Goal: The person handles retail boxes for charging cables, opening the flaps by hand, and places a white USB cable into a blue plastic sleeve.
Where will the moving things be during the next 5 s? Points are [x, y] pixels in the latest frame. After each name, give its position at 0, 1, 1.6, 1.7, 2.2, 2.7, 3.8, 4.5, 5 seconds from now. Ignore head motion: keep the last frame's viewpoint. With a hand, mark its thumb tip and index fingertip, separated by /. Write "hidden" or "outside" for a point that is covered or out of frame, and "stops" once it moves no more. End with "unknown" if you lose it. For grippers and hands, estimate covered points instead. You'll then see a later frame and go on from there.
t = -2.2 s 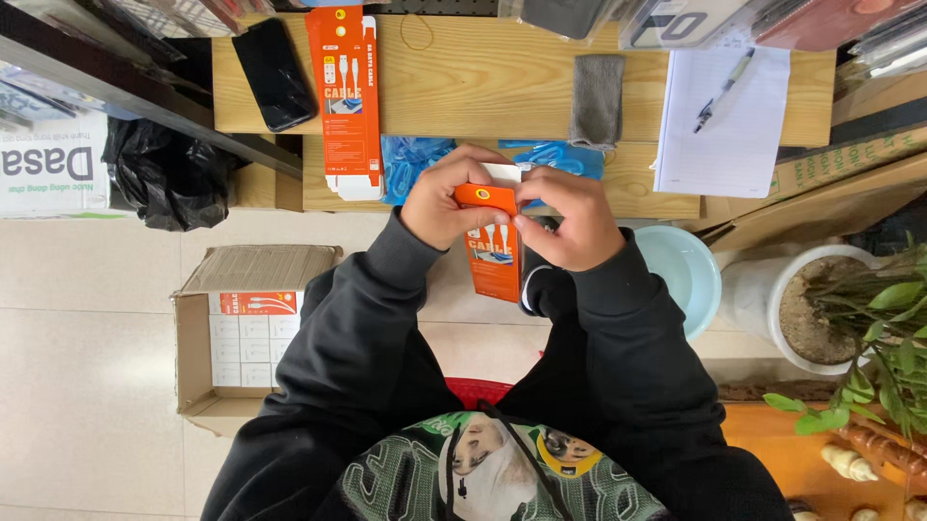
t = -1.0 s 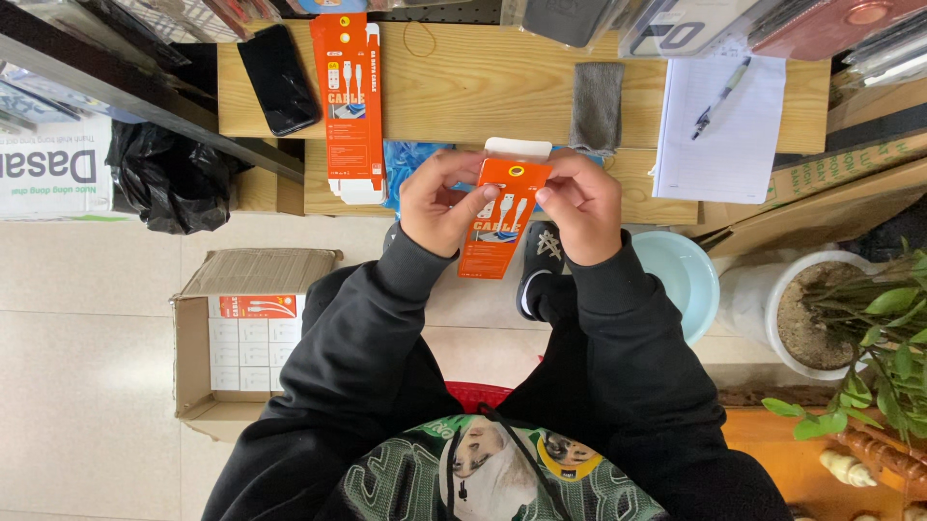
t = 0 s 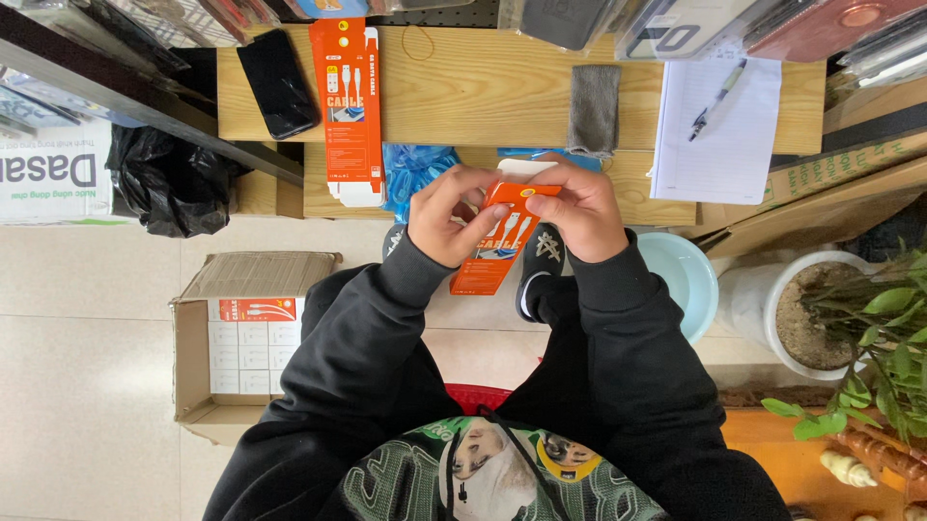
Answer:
orange cable retail box: [500, 232] [500, 236] [435, 103] [437, 87] [470, 87] stops
coiled white USB cable: hidden hidden [514, 181] [513, 179] [516, 173] [505, 184] [539, 200] [518, 197] [541, 182]
left hand: [507, 204]/[499, 172] [501, 196]/[492, 188] [390, 99]/[348, 87] [410, 101]/[365, 86] [443, 103]/[388, 71] [477, 139]/[465, 114] [472, 136]/[466, 121] stops
right hand: [525, 200]/[527, 193] [513, 190]/[528, 197] [529, 176]/[539, 182] [524, 184]/[526, 188] [513, 200]/[520, 182] [517, 179]/[513, 169] [526, 201]/[525, 206] [514, 188]/[513, 187] [539, 176]/[534, 186]

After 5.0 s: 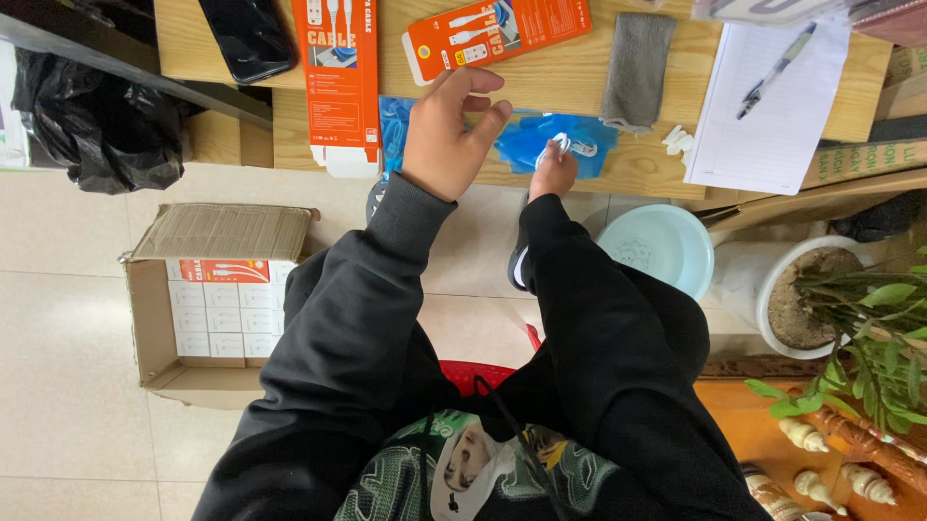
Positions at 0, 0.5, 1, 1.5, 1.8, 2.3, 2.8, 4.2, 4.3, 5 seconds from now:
coiled white USB cable: [555, 146] [560, 148] [555, 162] [551, 179] [537, 164] [500, 172] [647, 134] [608, 152] stops
blue plastic sleeve: hidden hidden [503, 146] [493, 132] [472, 74] [493, 125] [561, 165] [545, 172] [542, 174] [551, 164]
left hand: [506, 103]/[497, 86] [507, 98]/[496, 81] [507, 152]/[466, 139] [469, 121]/[468, 100] [429, 88]/[448, 78] [487, 107]/[474, 104] [550, 173]/[540, 143] [555, 170]/[546, 144] [553, 167]/[545, 144] [551, 168]/[539, 136]
right hand: [554, 139]/[546, 150] [572, 133]/[568, 131] [563, 138]/[553, 136] [547, 166]/[546, 171] [536, 154]/[528, 167] [490, 166]/[508, 183] [642, 131]/[669, 124] [608, 145]/[631, 122] [611, 142]/[634, 120] [616, 143]/[636, 126]

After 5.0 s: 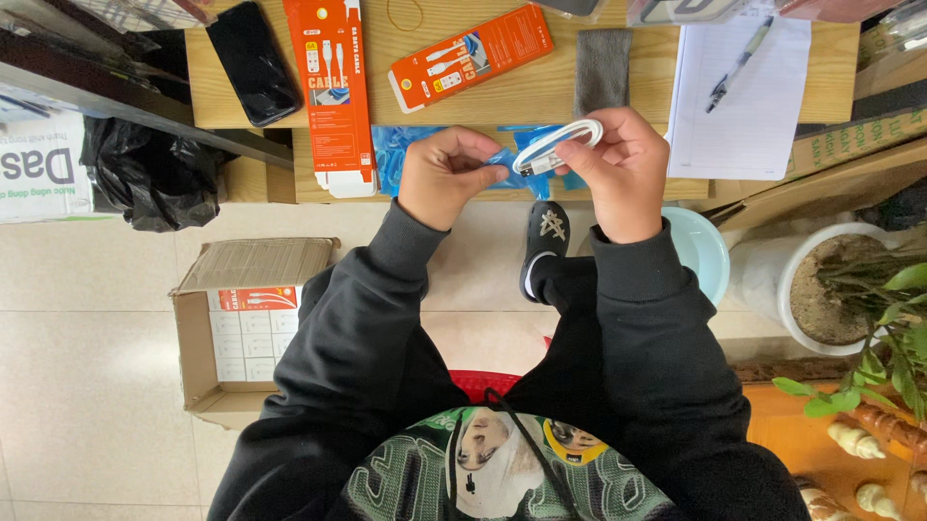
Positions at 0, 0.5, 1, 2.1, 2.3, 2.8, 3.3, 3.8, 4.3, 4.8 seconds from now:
coiled white USB cable: [558, 148] [625, 121] [599, 143] [562, 154] [563, 155] [566, 148] [560, 152] [554, 157] [563, 143] [557, 158]
blue plastic sleeve: [510, 169] [520, 167] [523, 170] [510, 174] [507, 172] [515, 174] [499, 189] [497, 200] [499, 205] [493, 197]
right hand: [557, 143]/[576, 127] [612, 134]/[617, 114] [579, 159]/[630, 102] [558, 155]/[594, 119] [558, 159]/[595, 123] [568, 144]/[598, 110] [557, 153]/[586, 117] [555, 154]/[574, 119] [570, 141]/[595, 108] [551, 165]/[593, 135]

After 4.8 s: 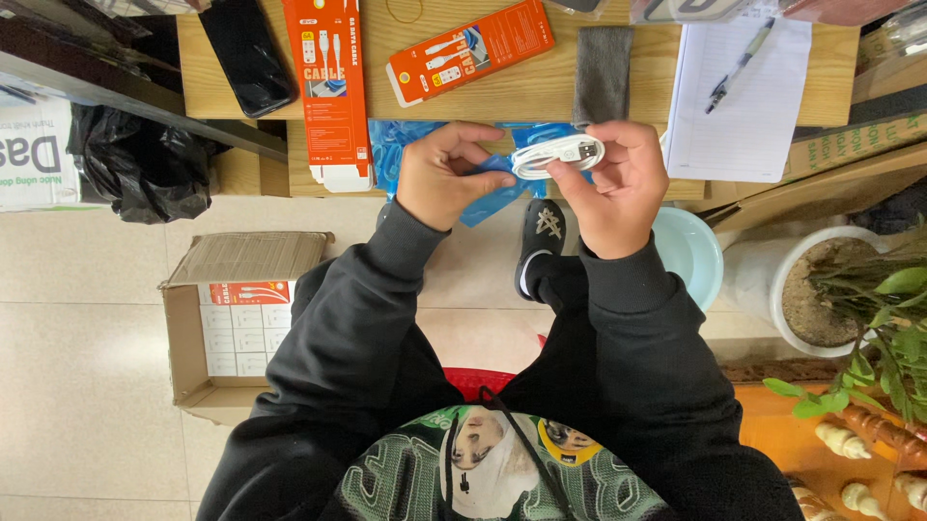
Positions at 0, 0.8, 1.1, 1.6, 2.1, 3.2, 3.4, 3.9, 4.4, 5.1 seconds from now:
coiled white USB cable: [558, 156] [540, 169] [540, 168] [538, 164] [581, 159] [518, 157] [507, 164] hidden hidden hidden
blue plastic sleeve: [491, 194] [490, 170] [488, 173] [494, 170] [491, 177] [510, 168] [503, 171] [466, 182] [444, 161] hidden
left hand: [511, 181]/[499, 134] [511, 183]/[497, 144] [514, 188]/[500, 150] [518, 190]/[504, 141] [491, 156]/[483, 144] [525, 175]/[518, 151] [518, 176]/[513, 155] [406, 115]/[411, 115] [414, 114]/[415, 115] [444, 128]/[444, 128]
right hand: [552, 163]/[594, 134] [541, 172]/[569, 153] [543, 174]/[567, 149] [539, 171]/[555, 147] [572, 164]/[602, 132] [522, 170]/[527, 156] [516, 172]/[516, 171] [484, 185]/[466, 170] [448, 146]/[446, 146] [553, 170]/[568, 158]

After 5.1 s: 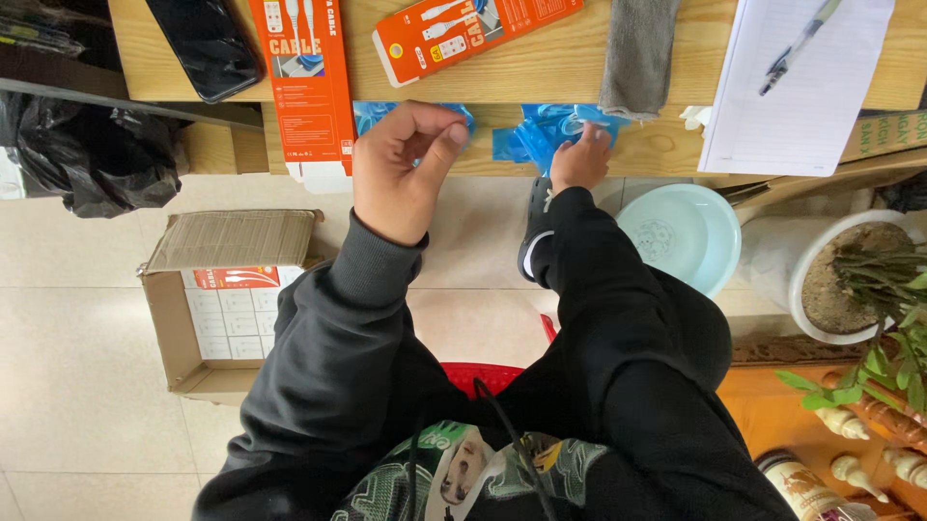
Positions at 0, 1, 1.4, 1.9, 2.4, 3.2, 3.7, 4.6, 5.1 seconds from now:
coiled white USB cable: [582, 127] [559, 121] [563, 121] [539, 121] [532, 117] [522, 117] [518, 137] [623, 231] [598, 250]
blue plastic sleeve: hidden hidden hidden hidden hidden hidden [486, 171] [507, 196] [492, 196]
left hand: [461, 125]/[461, 124] [476, 135]/[478, 131] [473, 131]/[475, 126] [471, 136]/[474, 130] [479, 139]/[481, 132] [483, 139]/[485, 132] [472, 132]/[473, 123] [509, 181]/[516, 148] [511, 182]/[512, 149]
right hand: [570, 139]/[587, 125] [551, 125]/[594, 110] [559, 121]/[569, 117] [529, 133]/[562, 115] [528, 105]/[545, 112] [521, 96]/[524, 98] [535, 112]/[534, 109] [581, 161]/[602, 133] [568, 179]/[585, 140]

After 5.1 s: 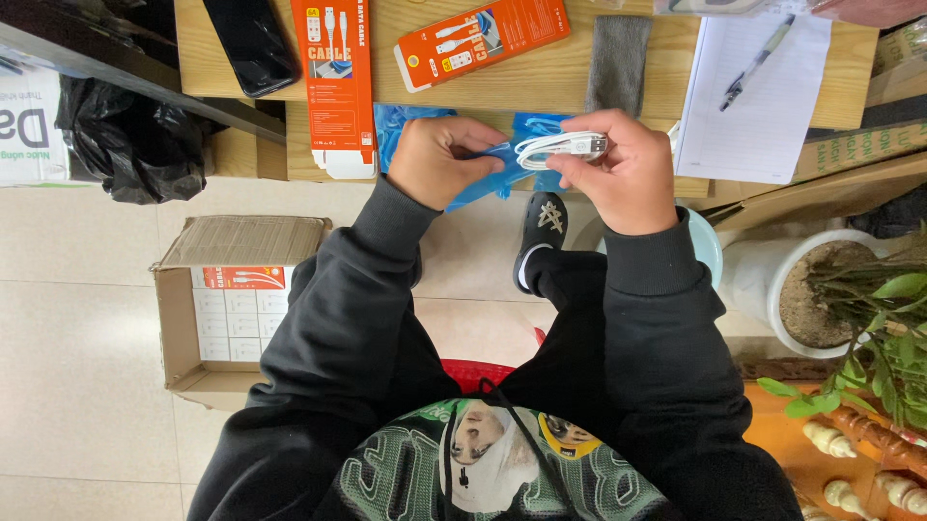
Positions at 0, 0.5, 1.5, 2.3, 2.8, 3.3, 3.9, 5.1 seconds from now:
coiled white USB cable: [559, 151] [563, 155] [572, 161] [542, 148] [507, 168] [504, 167] [497, 156] hidden
blue plastic sleeve: [487, 177] [506, 192] [552, 183] [535, 202] [498, 191] [488, 170] [490, 133] [496, 134]
left hand: [503, 164]/[504, 136] [505, 169]/[510, 152] [507, 186]/[510, 158] [525, 178]/[519, 154] [518, 143]/[507, 127] [471, 109]/[471, 109] [472, 115]/[472, 114] [478, 123]/[479, 124]
right hand: [551, 158]/[564, 124] [560, 156]/[562, 120] [570, 157]/[588, 123] [546, 144]/[558, 107] [502, 182]/[515, 161] [507, 158]/[521, 174] [487, 178]/[489, 170] [531, 164]/[532, 174]

